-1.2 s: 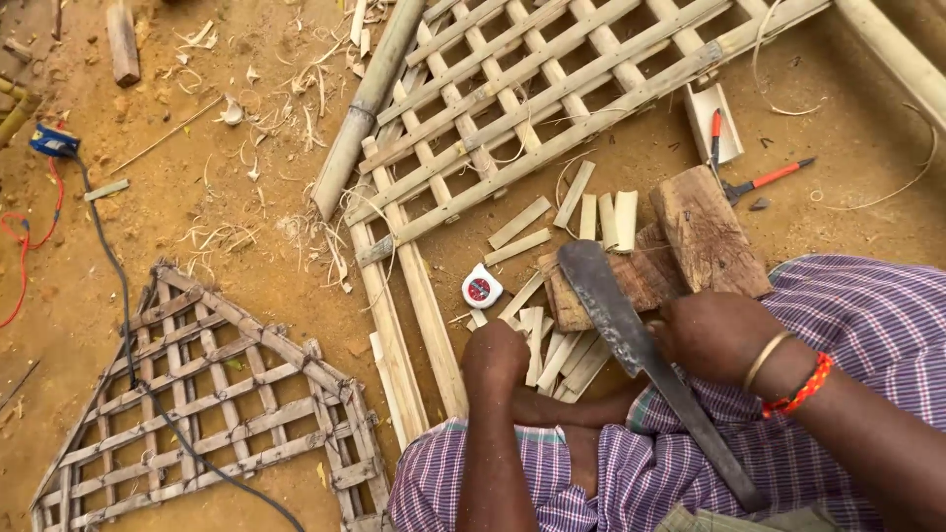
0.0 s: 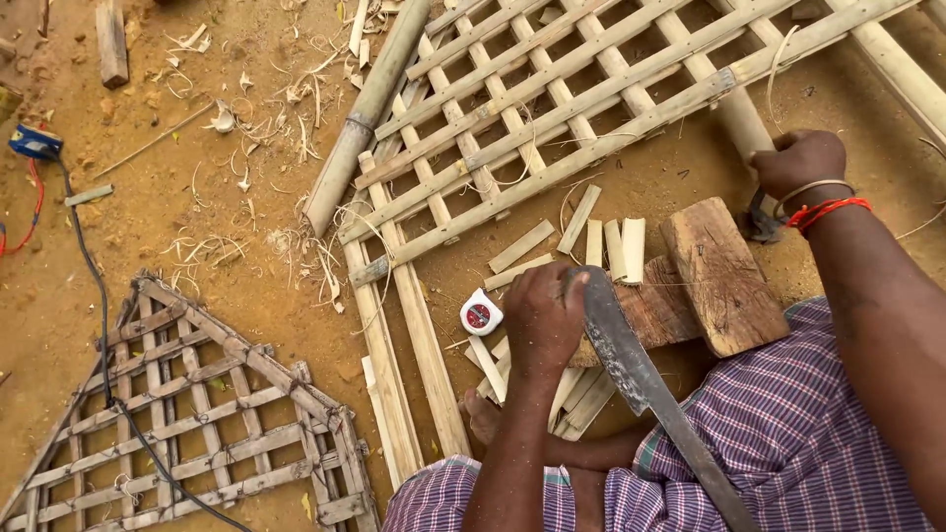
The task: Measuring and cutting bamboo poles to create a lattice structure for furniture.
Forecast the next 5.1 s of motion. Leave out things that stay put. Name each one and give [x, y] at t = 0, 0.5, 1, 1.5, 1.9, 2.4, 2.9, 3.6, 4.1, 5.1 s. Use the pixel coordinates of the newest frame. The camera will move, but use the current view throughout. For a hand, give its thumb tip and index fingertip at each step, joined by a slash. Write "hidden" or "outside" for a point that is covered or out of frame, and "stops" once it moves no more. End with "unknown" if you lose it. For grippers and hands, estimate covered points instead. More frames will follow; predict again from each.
dark steel machete: [655, 392] [655, 392] [655, 392] [655, 392] [655, 392] [666, 391] [646, 348] [631, 336] [607, 332] [763, 389]
half-round bamboo section: [745, 127] [860, 77] [797, 104] [815, 57] [655, 210] [561, 347] [594, 337] [593, 348] [595, 317] [639, 263]
short wide bamboo slat: [633, 250] [612, 233] [635, 202] [631, 211] [595, 232] [550, 257] stops
left hand: [585, 279]/[567, 267] [600, 226]/[584, 220] [645, 229]/[593, 221] [596, 209]/[641, 178] [631, 237]/[603, 215] [552, 326]/[548, 309] [593, 322]/[586, 306] [596, 330]/[591, 308] [592, 321]/[577, 315] [631, 263]/[606, 246]
right hand: [750, 163]/[770, 155] [845, 93]/[855, 97] [784, 138]/[795, 144] [788, 100]/[792, 103] [663, 256]/[662, 234] [660, 412]/[670, 397] [673, 403]/[692, 396] [666, 400]/[685, 396] [643, 387]/[662, 381] [789, 443]/[801, 457]

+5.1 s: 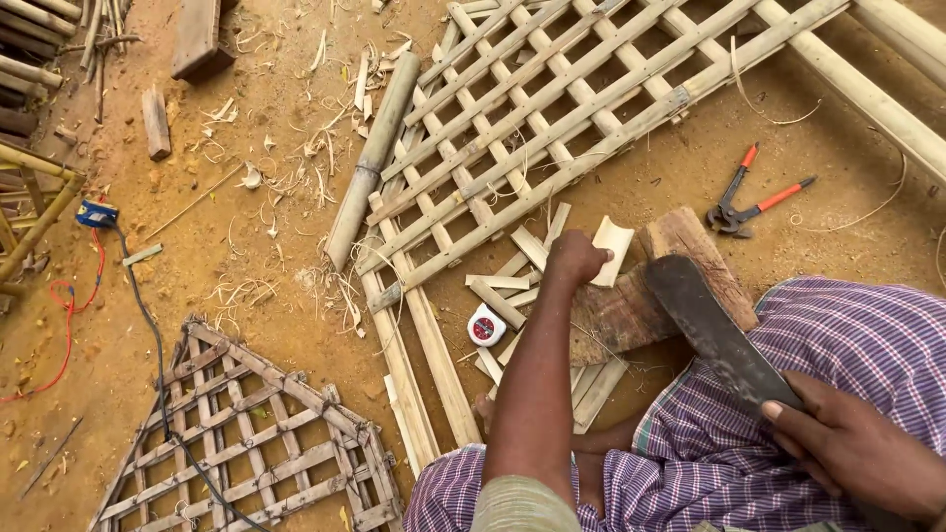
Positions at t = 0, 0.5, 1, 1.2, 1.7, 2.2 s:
dark steel machete: [739, 359] [604, 316] [571, 313] [569, 312] [573, 308] [573, 302]
half-round bamboo section: [610, 251] [564, 309] [564, 306] [563, 305] [569, 306] [571, 307]
left hand: [609, 254]/[586, 242] [571, 312]/[574, 305] [572, 313]/[554, 295] [572, 313]/[556, 295] [575, 312]/[566, 297] [577, 315]/[566, 295]
right hand: [767, 409]/[782, 423] [634, 366]/[656, 359] [612, 359]/[629, 350] [615, 363]/[630, 352] [614, 358]/[631, 348] [612, 353]/[632, 351]

